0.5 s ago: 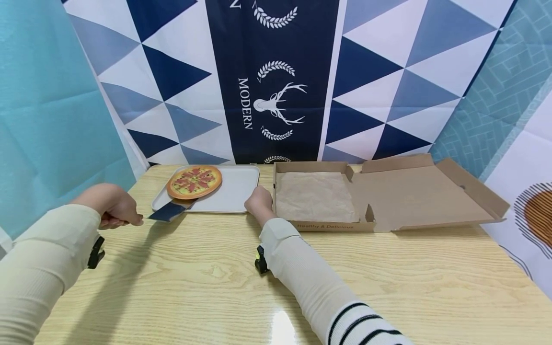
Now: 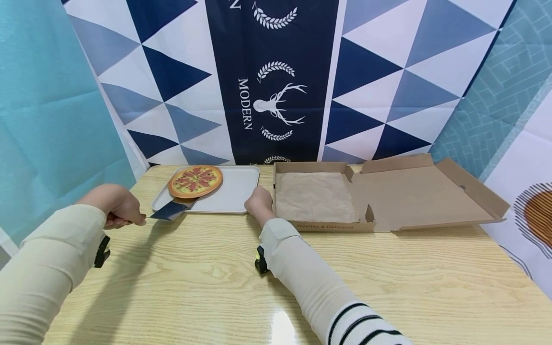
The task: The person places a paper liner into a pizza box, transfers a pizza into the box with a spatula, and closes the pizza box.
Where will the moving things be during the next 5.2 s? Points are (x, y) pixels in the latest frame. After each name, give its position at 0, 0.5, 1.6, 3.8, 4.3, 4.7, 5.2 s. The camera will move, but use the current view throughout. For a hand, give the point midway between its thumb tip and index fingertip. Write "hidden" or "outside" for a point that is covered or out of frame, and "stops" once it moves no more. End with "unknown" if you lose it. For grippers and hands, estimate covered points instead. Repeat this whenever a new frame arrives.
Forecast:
metal spatula with wooden handle: (166, 212) (167, 211) (173, 206) (182, 200) stops
left hand: (147, 224) (154, 227) (162, 219) (183, 211) (187, 208) unknown

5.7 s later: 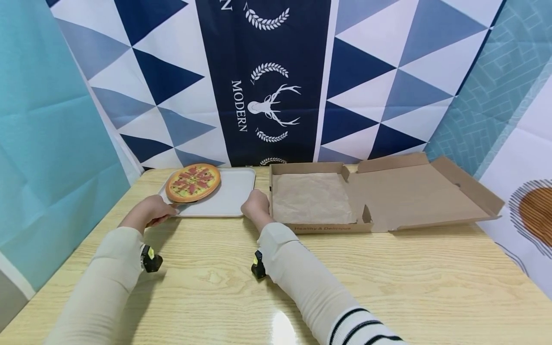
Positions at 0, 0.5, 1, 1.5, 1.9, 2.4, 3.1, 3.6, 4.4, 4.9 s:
round toy pizza: (193, 183) (194, 185) (199, 184) (200, 184) (203, 187) (204, 188) (210, 189) (212, 189) (216, 190) (219, 190)
right hand: (257, 205) (257, 205) (258, 205) (257, 205) (252, 203) (257, 199) (271, 200) (285, 197) (305, 198) (323, 197)

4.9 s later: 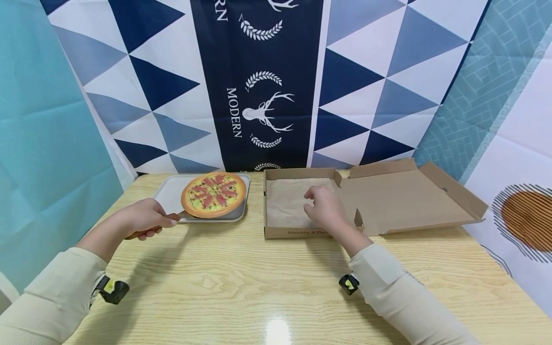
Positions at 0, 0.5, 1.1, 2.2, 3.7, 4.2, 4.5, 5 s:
round toy pizza: (214, 195) (218, 196) (221, 196) (237, 199) (268, 193) (279, 193) (285, 194) (293, 196)
metal spatula with wooden handle: (181, 215) (185, 217) (186, 216) (202, 217) (231, 207) (242, 205) (249, 206) (259, 206)
left hand: (179, 228) (182, 231) (184, 230) (197, 229) (225, 218) (238, 216) (243, 216) (254, 215)
right hand: (316, 201) (331, 201) (353, 201) (374, 210) (367, 216) stops

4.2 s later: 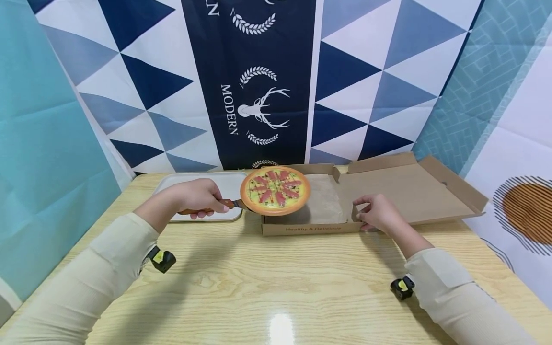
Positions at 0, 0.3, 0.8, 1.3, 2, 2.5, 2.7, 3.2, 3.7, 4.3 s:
round toy pizza: (275, 190) (281, 191) (289, 193) (294, 196) (300, 197) (300, 198) (300, 198) stops
metal spatula with wooden handle: (237, 203) (244, 203) (255, 204) (263, 205) (269, 205) (270, 206) (269, 206) (270, 201) (273, 197) (274, 194)
left hand: (233, 214) (239, 213) (250, 212) (257, 213) (265, 211) (267, 210) (266, 211) (271, 206) (273, 201) (273, 198)

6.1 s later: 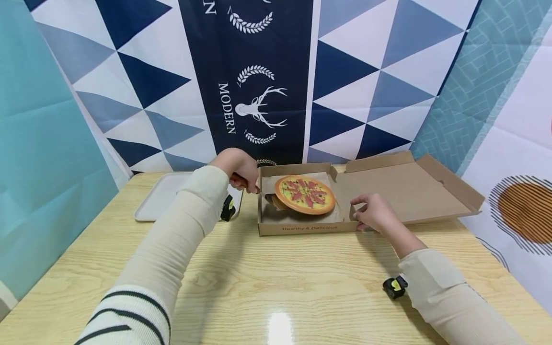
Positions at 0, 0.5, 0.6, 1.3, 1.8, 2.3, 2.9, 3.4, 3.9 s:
metal spatula with wooden handle: (271, 198) (268, 201) (267, 201) (264, 202) (262, 204) (258, 204) (254, 205) (251, 206) (249, 207)
left hand: (259, 193) (256, 193) (255, 194) (248, 191) (246, 191) (244, 189) (240, 189) (234, 189) (227, 192)

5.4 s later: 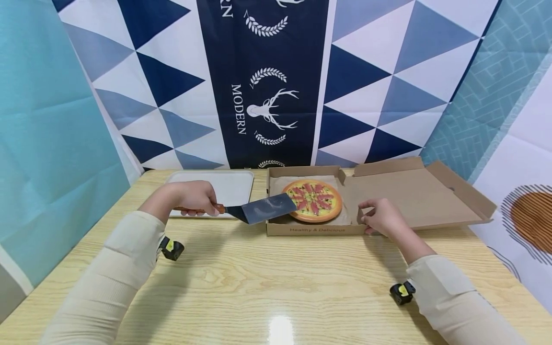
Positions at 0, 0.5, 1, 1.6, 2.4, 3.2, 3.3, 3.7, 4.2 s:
metal spatula with wooden handle: (248, 213) (248, 214) (243, 215) (244, 214) (234, 208) (225, 205) stops
left hand: (224, 217) (224, 225) (225, 234) (226, 235) (218, 229) (212, 227) stops

